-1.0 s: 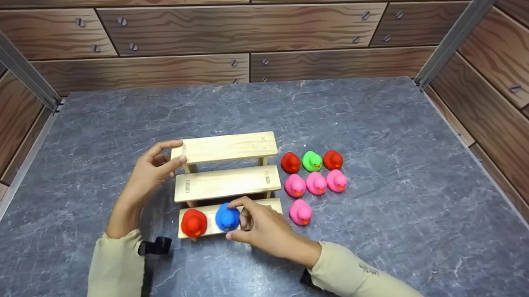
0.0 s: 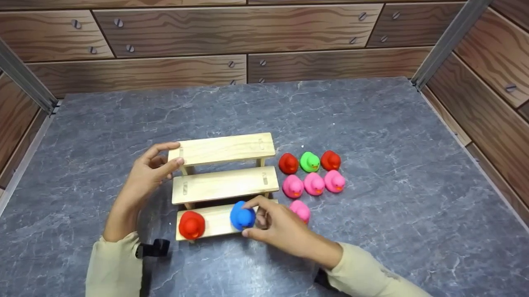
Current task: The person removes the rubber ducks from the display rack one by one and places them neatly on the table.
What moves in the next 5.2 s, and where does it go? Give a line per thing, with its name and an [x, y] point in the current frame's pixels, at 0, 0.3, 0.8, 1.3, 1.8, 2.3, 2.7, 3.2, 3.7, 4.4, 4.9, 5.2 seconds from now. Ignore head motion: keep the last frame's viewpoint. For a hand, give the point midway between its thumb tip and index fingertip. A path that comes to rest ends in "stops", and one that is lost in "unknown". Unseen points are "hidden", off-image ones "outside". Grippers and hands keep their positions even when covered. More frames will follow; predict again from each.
blue rubber duck: [242, 216] [259, 211] [283, 203] [305, 202] [320, 204] [326, 208] [323, 210] stops
right hand: [251, 224] [267, 220] [292, 212] [313, 210] [328, 210] [333, 215] [332, 215] [330, 214] [330, 213] [328, 208] [309, 210] [291, 213]

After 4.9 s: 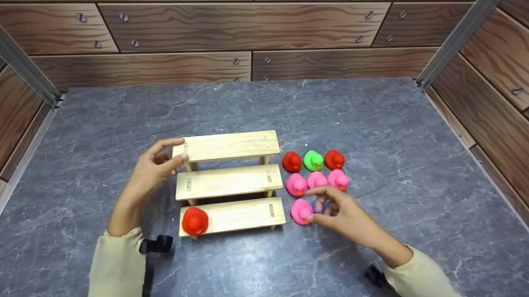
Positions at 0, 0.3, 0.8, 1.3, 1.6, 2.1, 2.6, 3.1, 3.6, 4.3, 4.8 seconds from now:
red rubber duck: [195, 221] [195, 221] [195, 221] [195, 221] [195, 221] [195, 221] [195, 221] [195, 223] [200, 220] [236, 221] [274, 207]
right hand: [313, 209] [295, 212] [263, 219] [232, 223] [216, 227] [208, 229] [206, 230] [205, 230] [209, 228] [244, 226] [282, 214]

